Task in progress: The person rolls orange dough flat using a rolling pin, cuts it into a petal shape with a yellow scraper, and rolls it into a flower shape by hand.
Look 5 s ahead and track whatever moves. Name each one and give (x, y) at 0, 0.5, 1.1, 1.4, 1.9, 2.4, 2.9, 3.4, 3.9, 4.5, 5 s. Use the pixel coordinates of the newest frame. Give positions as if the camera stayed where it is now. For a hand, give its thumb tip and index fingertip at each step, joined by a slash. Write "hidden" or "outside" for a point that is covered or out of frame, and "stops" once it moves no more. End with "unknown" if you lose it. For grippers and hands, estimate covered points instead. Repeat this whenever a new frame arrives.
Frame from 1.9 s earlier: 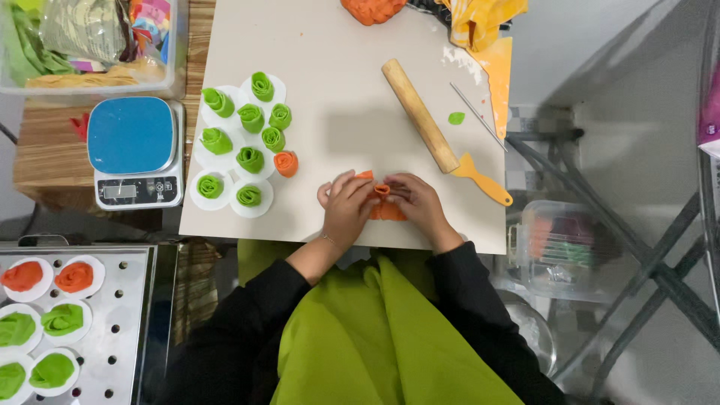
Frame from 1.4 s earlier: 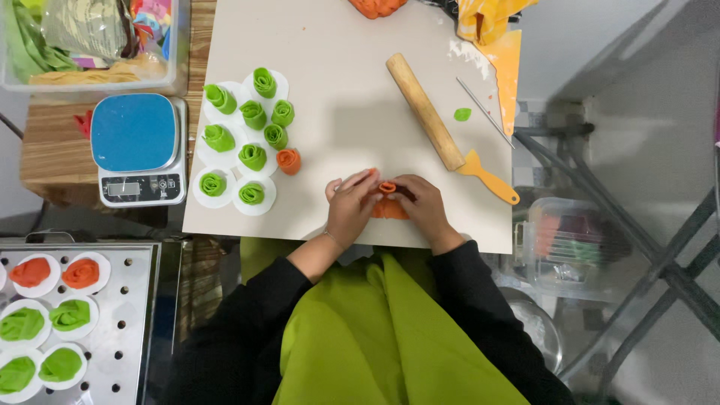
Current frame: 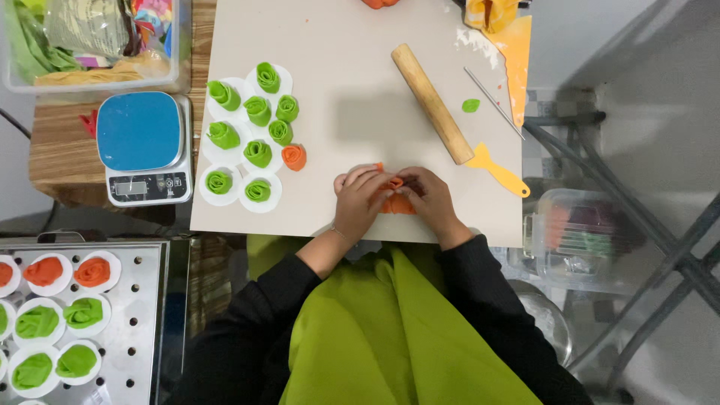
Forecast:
right hand: (400, 186)/(401, 176) (399, 185)/(397, 179) (399, 187)/(396, 176) (396, 188)/(397, 177) (400, 190)/(402, 174) (405, 189)/(403, 174) (405, 190)/(403, 175) (409, 186)/(403, 174) (438, 197)/(440, 184) (432, 197)/(437, 194) (437, 196)/(437, 199)

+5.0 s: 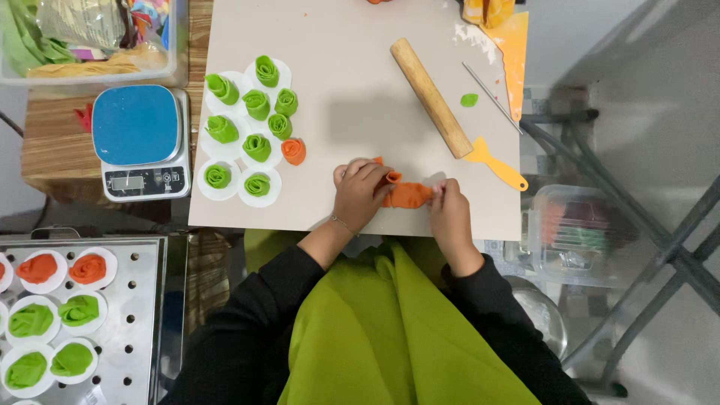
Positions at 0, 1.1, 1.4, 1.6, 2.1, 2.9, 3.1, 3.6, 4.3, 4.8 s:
orange dough strip flower: (399, 186) (402, 178) (400, 178) (398, 178) (380, 179) (386, 184) (387, 186) (393, 181) stops
left hand: (393, 185)/(391, 171) (388, 184)/(392, 172) (388, 185)/(391, 170) (389, 186)/(387, 165) (385, 186)/(375, 171) (380, 181)/(383, 179) (385, 181)/(387, 179) (386, 180)/(390, 172) (380, 178)/(387, 170) (381, 186)/(385, 180)
right hand: (437, 190)/(437, 193) (413, 142)/(407, 131) (404, 149)/(395, 138) (391, 150)/(381, 141) (377, 171)/(366, 159) (377, 194)/(367, 184) (396, 172)/(386, 160) (394, 192)/(398, 169) (395, 182)/(397, 168) (397, 179)/(402, 166)

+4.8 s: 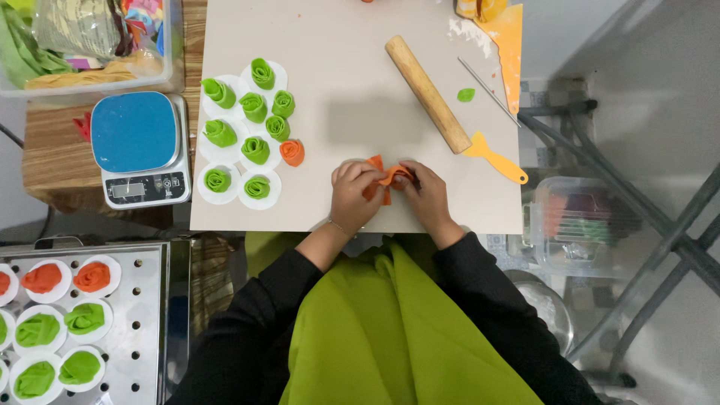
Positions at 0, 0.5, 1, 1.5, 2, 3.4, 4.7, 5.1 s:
left hand: (381, 185)/(385, 178) (386, 183)/(390, 179) (389, 175)/(388, 158) (389, 174)/(393, 160) (387, 175)/(389, 158) (386, 172)/(391, 160) (381, 171)/(381, 166) (395, 187)/(388, 165)

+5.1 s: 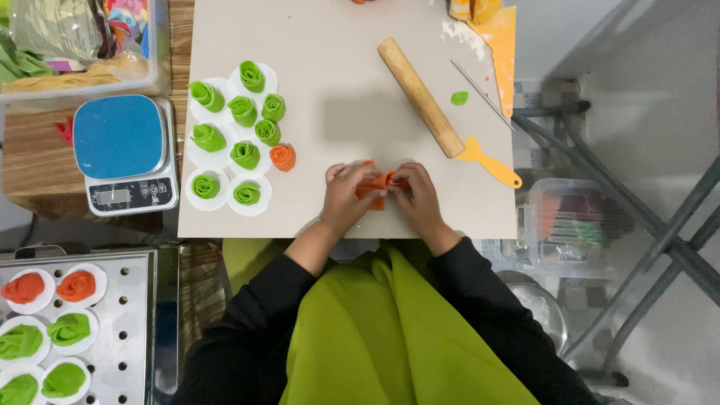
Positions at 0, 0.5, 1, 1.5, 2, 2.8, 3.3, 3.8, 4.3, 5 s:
left hand: (387, 193)/(380, 171) (381, 191)/(381, 172) (379, 190)/(381, 182) (380, 203)/(390, 190) (383, 189)/(384, 185) (385, 190)/(387, 169) (382, 185)/(383, 168) (383, 184)/(384, 170) (385, 188)/(385, 173) (384, 185)/(378, 168)
right hand: (391, 185)/(394, 179) (390, 184)/(394, 178) (389, 181)/(395, 178) (396, 178)/(396, 177) (404, 181)/(390, 175) (404, 191)/(390, 175) (398, 192)/(393, 176) (391, 193)/(396, 175) (398, 181)/(404, 176) (396, 192)/(401, 175)

